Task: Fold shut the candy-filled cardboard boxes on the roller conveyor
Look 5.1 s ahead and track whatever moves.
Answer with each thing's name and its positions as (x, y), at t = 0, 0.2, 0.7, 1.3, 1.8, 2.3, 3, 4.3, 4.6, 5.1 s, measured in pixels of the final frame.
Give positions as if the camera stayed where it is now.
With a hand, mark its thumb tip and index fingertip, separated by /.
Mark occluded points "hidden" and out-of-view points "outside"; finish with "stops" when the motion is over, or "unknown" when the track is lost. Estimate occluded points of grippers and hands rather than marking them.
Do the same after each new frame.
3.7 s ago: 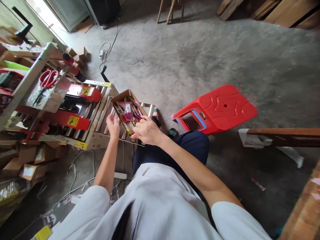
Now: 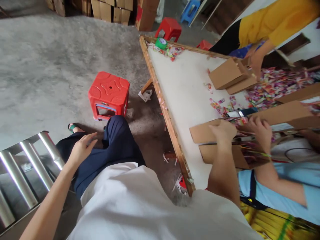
candy-filled cardboard box: hidden (203, 116) (85, 122) outside outside outside (3, 194) outside outside hidden
left hand: (99, 140)/(99, 134) (121, 137)/(120, 132) (70, 140)/(86, 134) outside outside outside outside outside (31, 192)/(2, 175) unknown

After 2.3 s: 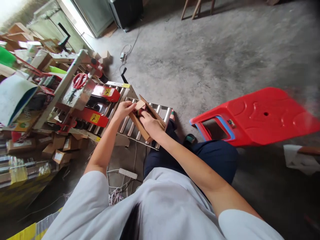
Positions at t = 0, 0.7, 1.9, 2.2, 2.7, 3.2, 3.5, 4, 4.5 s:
left hand: (137, 104)/(132, 111) (143, 106)/(142, 106) (132, 105)/(132, 102) (164, 139)/(160, 116) unknown
right hand: (144, 120)/(138, 120) (148, 117)/(147, 108) (137, 134)/(146, 115) (150, 128)/(143, 119) (223, 143)/(218, 142) unknown

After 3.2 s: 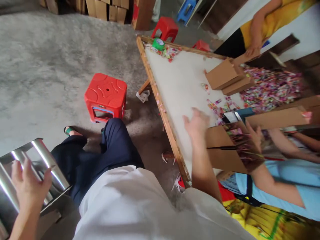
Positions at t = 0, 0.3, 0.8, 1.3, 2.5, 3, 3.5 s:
candy-filled cardboard box: (225, 136) (221, 139) (187, 121) outside outside outside outside
left hand: (55, 167)/(31, 156) (73, 149)/(70, 139) (147, 126)/(155, 133) outside/(31, 185) outside outside outside
right hand: (185, 118)/(193, 110) (215, 133)/(223, 133) unknown

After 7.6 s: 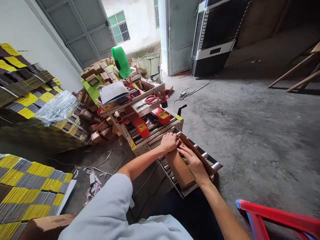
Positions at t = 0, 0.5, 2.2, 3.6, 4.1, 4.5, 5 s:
candy-filled cardboard box: hidden hidden hidden (295, 237) (185, 145) (186, 149) (186, 152)
left hand: (180, 140)/(178, 138) (176, 139)/(176, 138) (236, 189)/(245, 174) unknown
right hand: (184, 157)/(176, 148) (190, 156)/(196, 147) unknown

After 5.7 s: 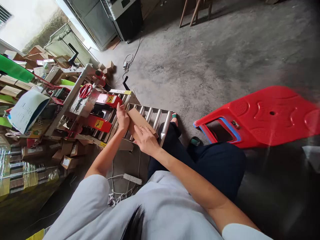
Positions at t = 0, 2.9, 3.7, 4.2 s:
candy-filled cardboard box: hidden (134, 126) (140, 129) (144, 129)
left hand: (127, 109)/(123, 101) (124, 116)/(131, 114) (132, 112)/(131, 116) (125, 118)/(128, 119)
right hand: (135, 139)/(135, 125) (143, 145)/(150, 139) (137, 128)/(141, 132) (139, 129)/(139, 128)

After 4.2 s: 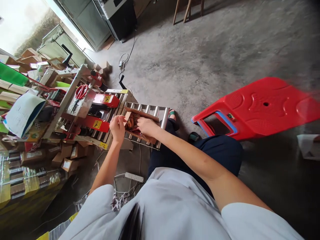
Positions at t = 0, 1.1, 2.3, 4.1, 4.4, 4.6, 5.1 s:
candy-filled cardboard box: hidden hidden hidden (154, 123) (134, 124) (136, 121) (146, 120)
right hand: (137, 128)/(137, 127) (141, 141)/(137, 127) unknown

